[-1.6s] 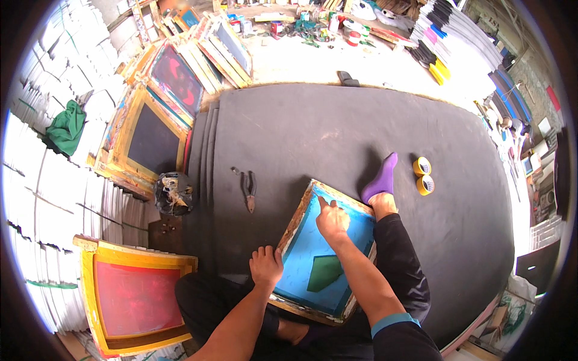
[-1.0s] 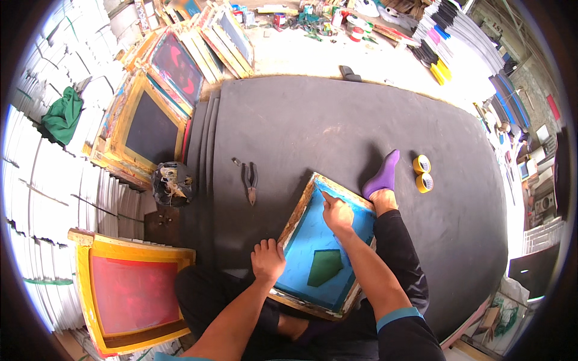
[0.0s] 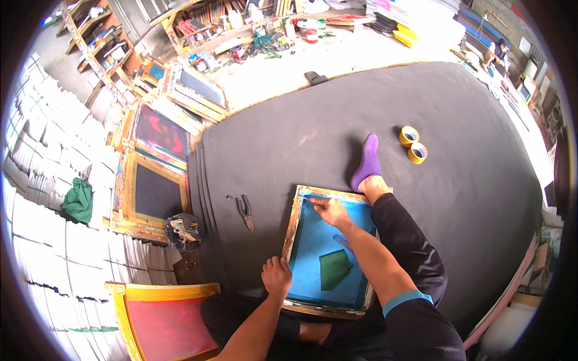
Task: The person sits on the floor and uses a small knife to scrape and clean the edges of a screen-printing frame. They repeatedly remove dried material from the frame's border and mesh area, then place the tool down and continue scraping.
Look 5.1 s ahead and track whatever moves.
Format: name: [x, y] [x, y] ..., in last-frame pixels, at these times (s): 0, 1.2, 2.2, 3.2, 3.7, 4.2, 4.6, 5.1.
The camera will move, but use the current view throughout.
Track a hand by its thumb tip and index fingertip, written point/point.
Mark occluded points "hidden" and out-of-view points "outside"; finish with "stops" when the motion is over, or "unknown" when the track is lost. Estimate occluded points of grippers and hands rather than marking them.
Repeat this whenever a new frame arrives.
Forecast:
left hand: [284, 259]/[279, 262] [285, 258]/[280, 262] [286, 262]/[281, 265] [285, 260]/[281, 263] [286, 258]/[281, 262] [289, 258]/[284, 262] [291, 258]/[288, 261] [298, 260]/[287, 259]
right hand: [317, 207]/[313, 199] [314, 199]/[312, 197] [318, 220]/[314, 208] [317, 215]/[314, 209] [317, 208]/[313, 206] [321, 220]/[316, 210] stops

